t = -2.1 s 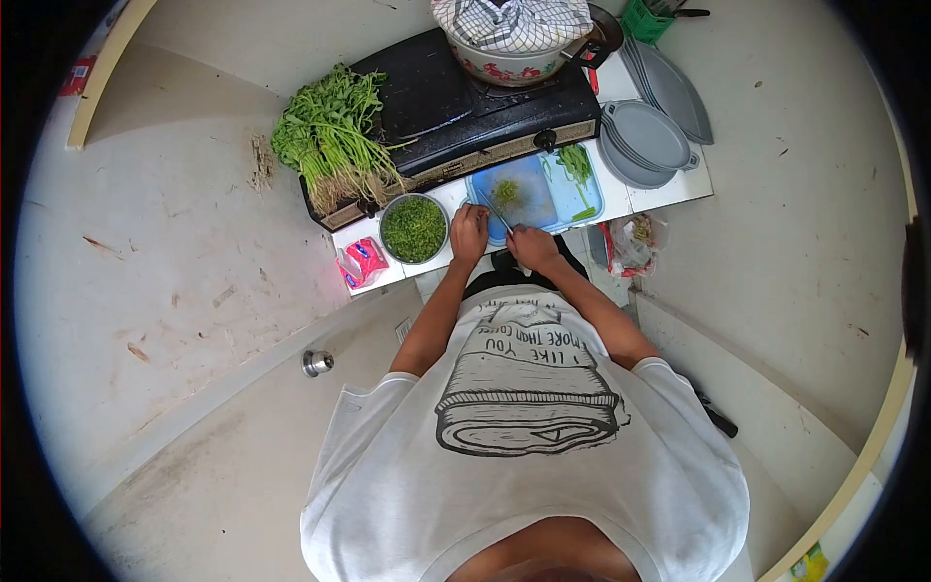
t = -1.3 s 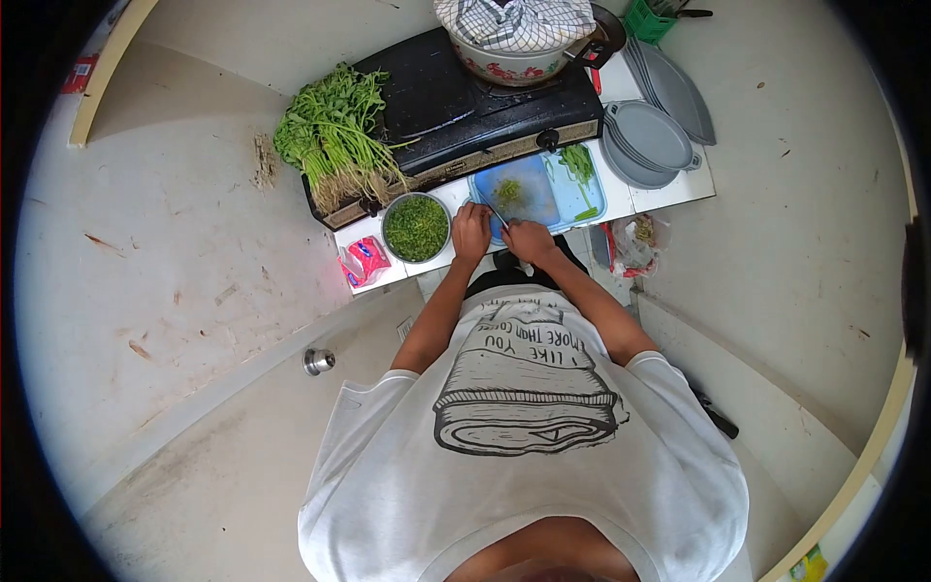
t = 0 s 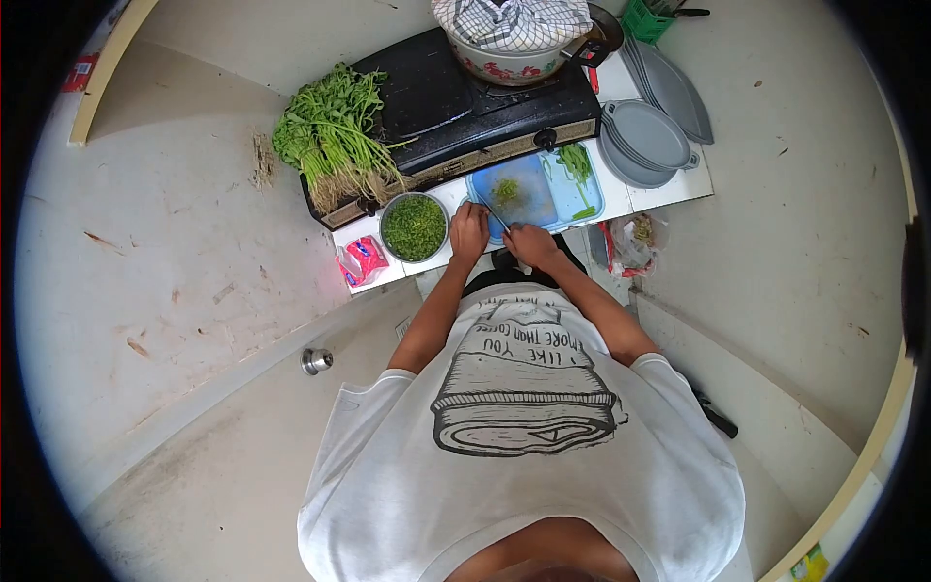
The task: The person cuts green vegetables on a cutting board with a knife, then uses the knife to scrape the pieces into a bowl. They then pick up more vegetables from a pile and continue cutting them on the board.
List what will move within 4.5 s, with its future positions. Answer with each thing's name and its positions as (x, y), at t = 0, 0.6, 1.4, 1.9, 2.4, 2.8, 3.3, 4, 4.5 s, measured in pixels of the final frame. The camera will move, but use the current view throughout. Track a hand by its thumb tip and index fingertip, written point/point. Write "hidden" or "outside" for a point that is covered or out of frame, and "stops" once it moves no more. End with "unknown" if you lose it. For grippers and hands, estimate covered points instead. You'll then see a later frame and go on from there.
kitchen knife with red handle: (500, 221) (499, 220) (501, 224) (503, 224) (500, 220) (501, 224) (508, 226) (524, 221) (552, 225)
right hand: (502, 236)/(516, 238) (498, 232)/(512, 236) (507, 241)/(520, 246) (506, 241)/(520, 244) (503, 235)/(516, 237) (503, 240)/(516, 242) (513, 241)/(524, 238) (537, 239)/(550, 228) (572, 246)/(579, 232)

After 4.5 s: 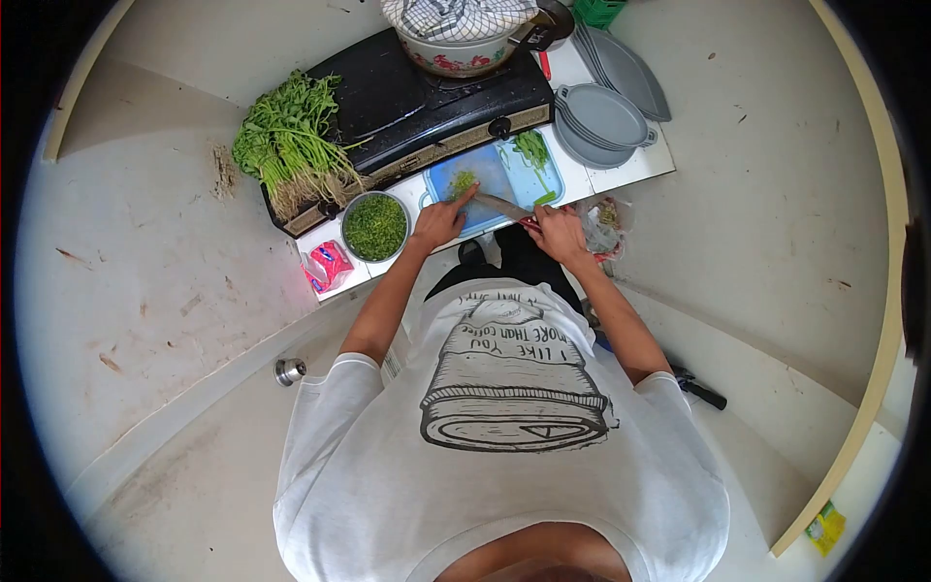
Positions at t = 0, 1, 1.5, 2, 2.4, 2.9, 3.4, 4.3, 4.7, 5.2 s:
kitchen knife with red handle: (512, 211) (479, 186) (491, 191) (488, 197) (489, 187) (468, 190) (490, 202) (549, 232) (554, 230) (558, 228)
left hand: (462, 218)/(476, 183) (434, 241)/(420, 226) (446, 232)/(435, 221) (451, 235)/(440, 224) (454, 227)/(444, 217) (430, 201)/(424, 188) (452, 195)/(456, 177) (535, 180)/(550, 175) (536, 183)/(544, 179) (543, 197)/(547, 194)
right hand: (534, 230)/(540, 216) (490, 194)/(499, 190) (511, 193)/(514, 186) (507, 197)/(511, 191) (496, 192)/(503, 186) (476, 201)/(487, 199) (492, 217)/(504, 218) (544, 245)/(536, 261) (551, 240)/(545, 257) (557, 237)/(552, 256)

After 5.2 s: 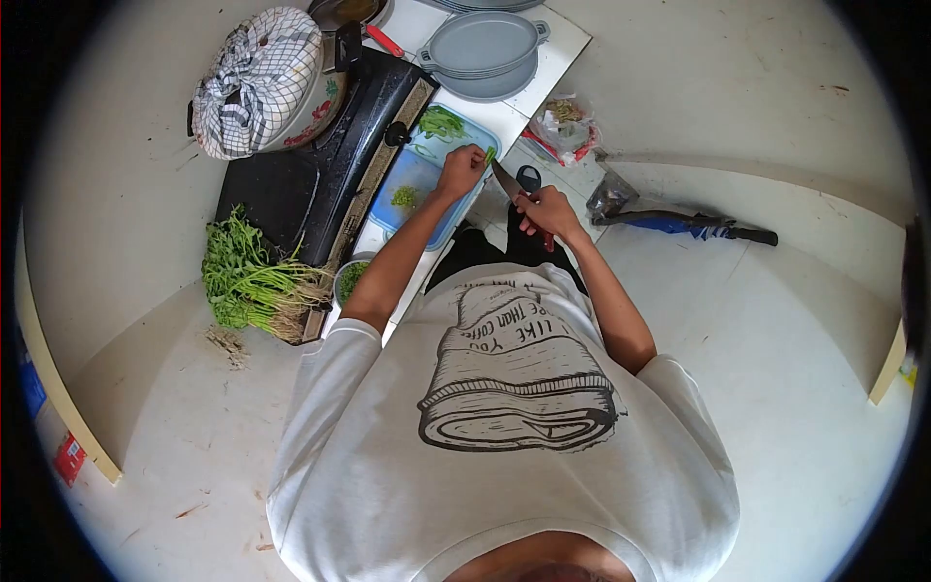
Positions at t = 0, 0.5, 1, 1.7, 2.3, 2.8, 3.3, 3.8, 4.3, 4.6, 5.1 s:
kitchen knife with red handle: (512, 188) (508, 185) (522, 183) (522, 171) (490, 167) (458, 201) (469, 200) (475, 191) (453, 207) stops
small bundle of green stems: (489, 156) (489, 157) (489, 158) (488, 158) (440, 165) (414, 211) (415, 220) stops
left hand: (482, 161)/(484, 155) (485, 165)/(484, 156) (481, 165)/(484, 155) (484, 168)/(485, 156) (442, 168)/(437, 155) (419, 223)/(407, 212) (425, 227)/(412, 222) stops
right hand: (517, 198)/(526, 216) (514, 197)/(518, 210) (530, 194)/(531, 201) (529, 184)/(532, 194) (508, 176)/(516, 183) (475, 203)/(482, 202) (486, 200)/(489, 201) (494, 197)/(500, 195) (471, 216)/(475, 203) (473, 218)/(473, 204) (474, 216)/(486, 202)

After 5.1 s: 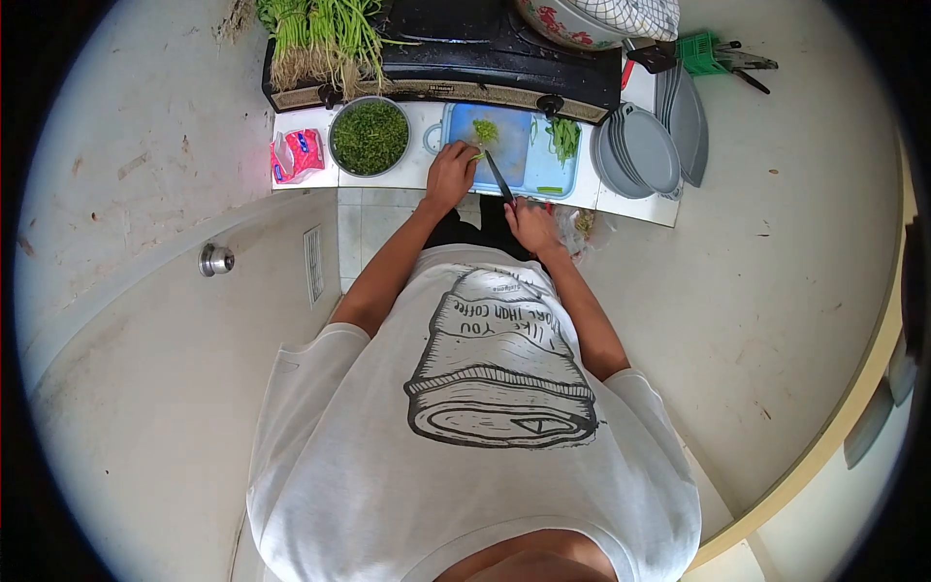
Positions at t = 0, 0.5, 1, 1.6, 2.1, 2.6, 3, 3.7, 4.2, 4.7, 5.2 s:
kitchen knife with red handle: (503, 186) (503, 189) (502, 181) (499, 178) (492, 168) stops
right hand: (506, 207)/(520, 210) (508, 212)/(517, 207) (507, 201)/(516, 200) (503, 199)/(514, 197) (495, 191)/(507, 188) (493, 186)/(506, 185) (494, 186)/(507, 184) (497, 188)/(510, 187) (503, 188)/(517, 187) (493, 181)/(507, 181) (496, 184)/(508, 184)

